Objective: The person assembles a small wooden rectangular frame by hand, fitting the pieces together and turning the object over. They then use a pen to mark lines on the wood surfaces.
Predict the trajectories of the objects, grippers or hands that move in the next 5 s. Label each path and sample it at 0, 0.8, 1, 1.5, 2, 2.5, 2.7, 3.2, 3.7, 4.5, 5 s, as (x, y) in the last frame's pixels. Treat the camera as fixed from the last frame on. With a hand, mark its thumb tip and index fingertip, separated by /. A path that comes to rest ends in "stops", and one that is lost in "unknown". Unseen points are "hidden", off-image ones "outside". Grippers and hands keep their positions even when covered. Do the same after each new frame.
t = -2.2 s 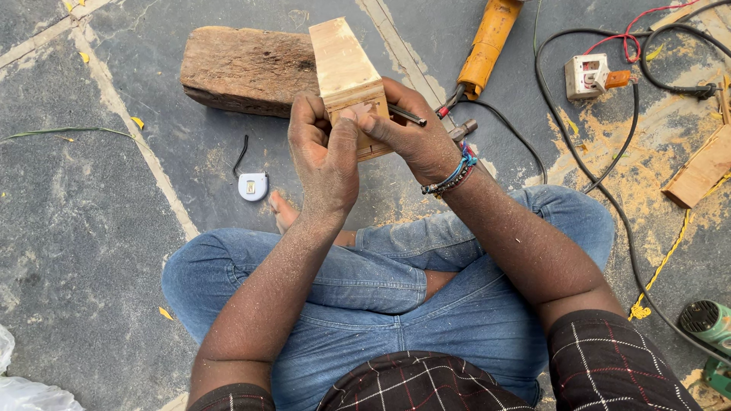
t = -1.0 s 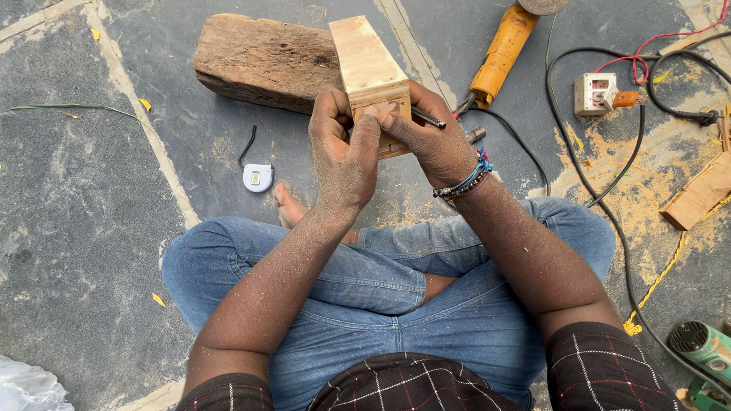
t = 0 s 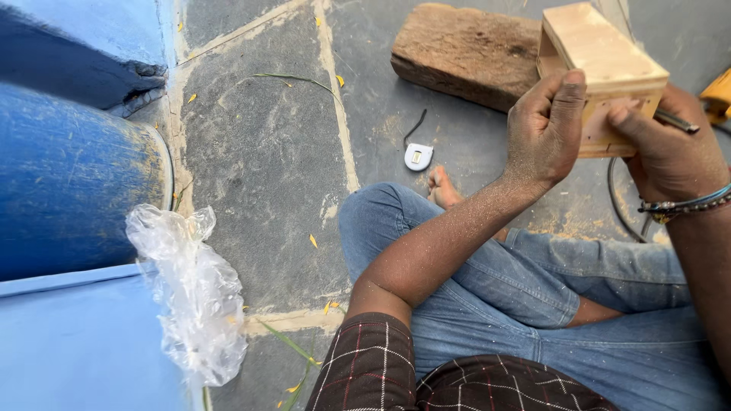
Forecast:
wooden rectangular frame: (600, 78) (563, 86) (548, 85) (602, 147) (604, 136) (624, 152) (617, 134) (595, 124) (597, 155) (560, 137) (569, 129)
silver pen: (674, 120) (589, 190) (595, 174) (633, 150) (655, 146) (669, 195) (664, 165) (645, 165) (633, 165) (601, 144) (610, 144)
left hand: (574, 78)/(572, 113) (539, 42)/(545, 61) (524, 38)/(540, 52) (559, 103)/(592, 121) (605, 147)/(588, 131) (605, 196)/(597, 141) (577, 163)/(592, 125) (575, 109)/(581, 127) (584, 136)/(579, 152) (534, 128)/(550, 146) (558, 127)/(561, 135)
right hand: (612, 114)/(600, 101) (572, 181)/(576, 160) (567, 175)/(584, 144) (610, 135)/(607, 131) (609, 135)/(618, 131) (620, 168)/(648, 148) (610, 145)/(639, 126) (601, 119)/(604, 124) (600, 148)/(597, 152) (586, 126)/(569, 135) (596, 125)/(586, 124)

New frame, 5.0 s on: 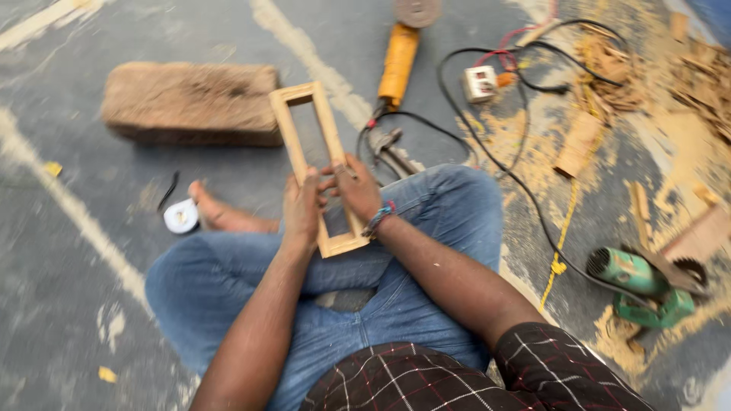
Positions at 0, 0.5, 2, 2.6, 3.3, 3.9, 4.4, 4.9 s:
wooden rectangular frame: (319, 169) (322, 173) (434, 93) (449, 84) (445, 115) (442, 116) stops
silver pen: (349, 171) (348, 168) (505, 94) (506, 87) (491, 92) (492, 85) (478, 93) (472, 96)
white socket box: (480, 83) (480, 83) (480, 83) (477, 84) (476, 101) (476, 101) hidden hidden
orange plug with white adapter: (503, 79) (503, 79) (496, 84) (497, 78) (477, 79) (474, 75) (462, 82) (458, 85)
left hand: (310, 171)/(315, 175) (305, 166)/(319, 178) (425, 94)/(412, 73) (451, 91)/(421, 65) (441, 114)/(421, 97) stops
right hand: (334, 161)/(328, 161) (336, 160)/(329, 164) (513, 93)/(500, 76) (499, 84)/(498, 71) (480, 89)/(481, 76) (477, 83)/(476, 70) (467, 89)/(467, 80) (466, 91)/(465, 78)

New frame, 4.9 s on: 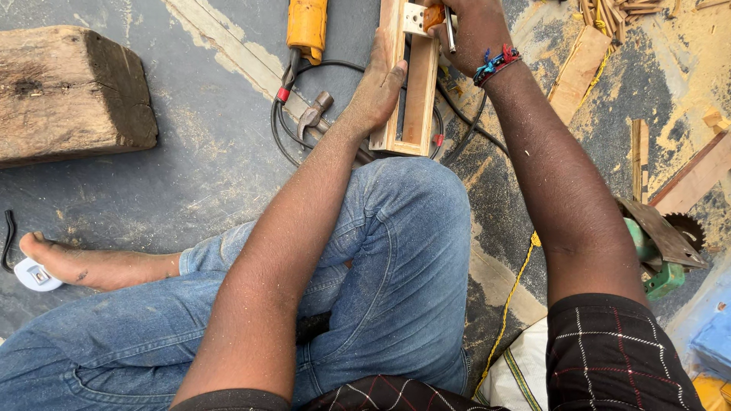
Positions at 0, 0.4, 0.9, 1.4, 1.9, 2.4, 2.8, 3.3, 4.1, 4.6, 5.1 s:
wooden rectangular frame: (408, 71) (404, 86) (425, 119) (401, 89) (335, 99) (253, 98) (234, 128) (247, 135) (259, 143) (249, 137) (252, 153)
silver pen: (450, 31) (452, 45) (465, 67) (480, 91) (497, 118) (430, 110) (328, 143) (312, 162) (334, 161) (341, 153) (338, 172)
white socket box: hidden hidden hidden (428, 44) (557, 104) stops
orange plug with white adapter: (426, 17) (424, 31) (451, 32) (479, 32) (519, 53) (609, 99) stops
left hand: (402, 63)/(375, 33) (397, 73)/(368, 38) (422, 88)/(406, 78) (401, 77)/(379, 49) (325, 92)/(269, 54) (249, 122)/(210, 102) (217, 145)/(195, 126) (249, 140)/(197, 127) (289, 184)/(230, 148) (263, 187)/(208, 128) (254, 170)/(232, 143)
right hand: (440, 23)/(439, 2) (441, 55)/(449, 33) unknown

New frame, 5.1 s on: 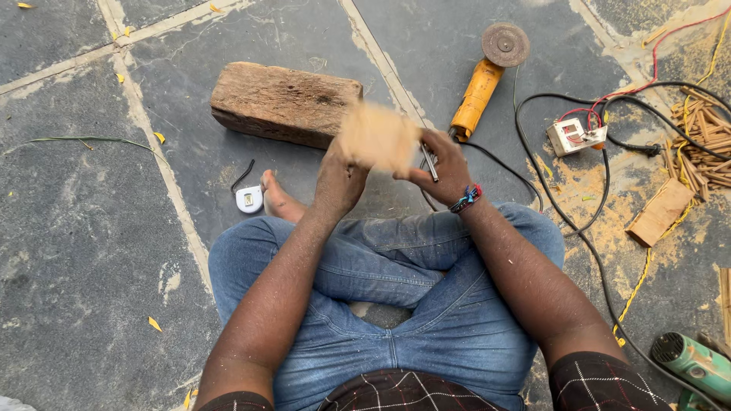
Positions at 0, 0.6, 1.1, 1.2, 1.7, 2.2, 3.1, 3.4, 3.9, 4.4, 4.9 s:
wooden rectangular frame: (379, 139) (379, 140) (380, 142) (381, 141) (416, 125) (442, 131) (388, 100) (395, 99) (401, 90) (406, 97) (407, 122)
silver pen: (428, 161) (409, 182) (421, 178) (432, 173) (463, 146) hidden hidden hidden hidden hidden (538, 111)
left hand: (372, 153)/(365, 136) (399, 174)/(349, 105) (400, 169)/(358, 103) (400, 167)/(354, 101) (401, 175)/(398, 129) (396, 161)/(374, 122) (298, 111)/(298, 107) (293, 113)/(307, 99) (309, 115)/(309, 89) (308, 104)/(311, 97) (269, 105)/(295, 104)
right hand: (394, 173)/(404, 131) (384, 173)/(386, 151) (391, 174)/(395, 155) (398, 168)/(406, 151) (446, 127)/(436, 116) (546, 101)/(508, 90) (491, 94)/(466, 96) (493, 90)/(473, 94) (496, 90)/(482, 92) (502, 88)/(483, 86) (519, 71)/(473, 86)

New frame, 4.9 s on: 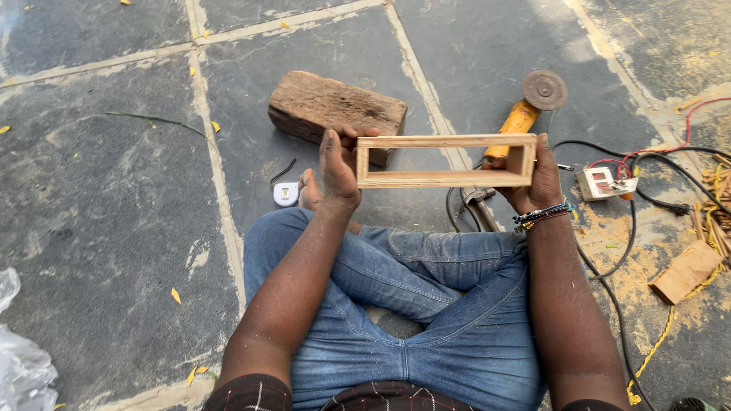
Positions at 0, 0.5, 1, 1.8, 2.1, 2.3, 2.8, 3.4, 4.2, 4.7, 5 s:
wooden rectangular frame: (445, 161) (459, 159) (446, 139) (422, 150) (420, 150) (419, 149) (416, 149) (416, 149) (410, 151) (408, 177) (414, 174)
silver pen: (562, 167) (563, 166) (548, 163) (508, 163) (507, 163) (505, 164) (501, 162) (501, 163) (504, 166) (487, 190) (483, 210)
left hand: (330, 130)/(350, 133) (353, 136)/(365, 126) (371, 139)/(373, 94) (390, 139)/(357, 112) (387, 138)/(355, 112) (383, 138)/(354, 112) (382, 137)/(350, 110) (380, 137)/(350, 111) (363, 127)/(337, 112) (350, 132)/(379, 150) (370, 163)/(384, 177)
right hand: (547, 131)/(504, 139) (530, 138)/(513, 132) (507, 145)/(500, 140) (475, 164)/(472, 165) (475, 166)/(472, 166) (473, 167)/(471, 166) (470, 168)/(468, 166) (469, 168)/(466, 167) (470, 167)/(465, 165) (470, 195)/(453, 177) (459, 186)/(439, 180)

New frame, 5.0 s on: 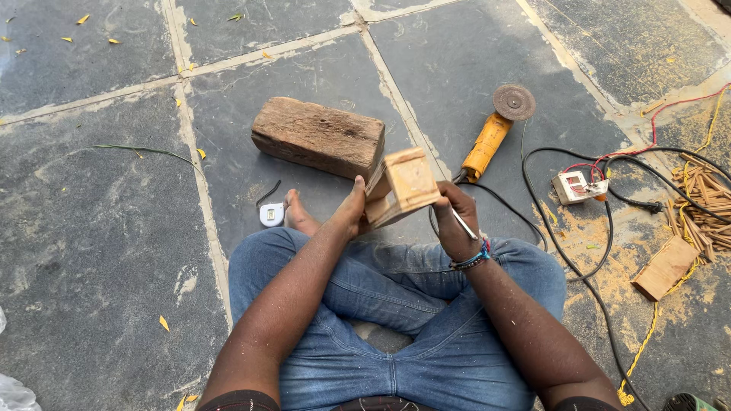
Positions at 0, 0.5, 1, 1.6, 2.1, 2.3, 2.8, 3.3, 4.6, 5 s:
wooden rectangular frame: (400, 188) (422, 194) (415, 206) (412, 209) (415, 199) (404, 182) (394, 167) (370, 166) (434, 226) (428, 206)
silver pen: (463, 223) (496, 199) (480, 197) (471, 196) (449, 207) (450, 209) (445, 208) (447, 213) (480, 226) (467, 215)
left hand: (359, 179)/(374, 192) (392, 190)/(378, 169) (396, 198)/(401, 194) (393, 199)/(399, 199) (421, 210)/(389, 182) (415, 191)/(387, 178) (394, 165)/(367, 162) (365, 182)/(354, 169) (420, 239)/(410, 213) (436, 256)/(410, 176)
right hand: (438, 200)/(421, 195) (480, 168)/(459, 164) (462, 165)/(440, 171) (448, 167)/(433, 170) (432, 192)/(431, 202) (432, 197)/(429, 198) (427, 205)/(422, 200) (451, 205)/(424, 182) (458, 208)/(455, 200) (449, 209)/(444, 200)

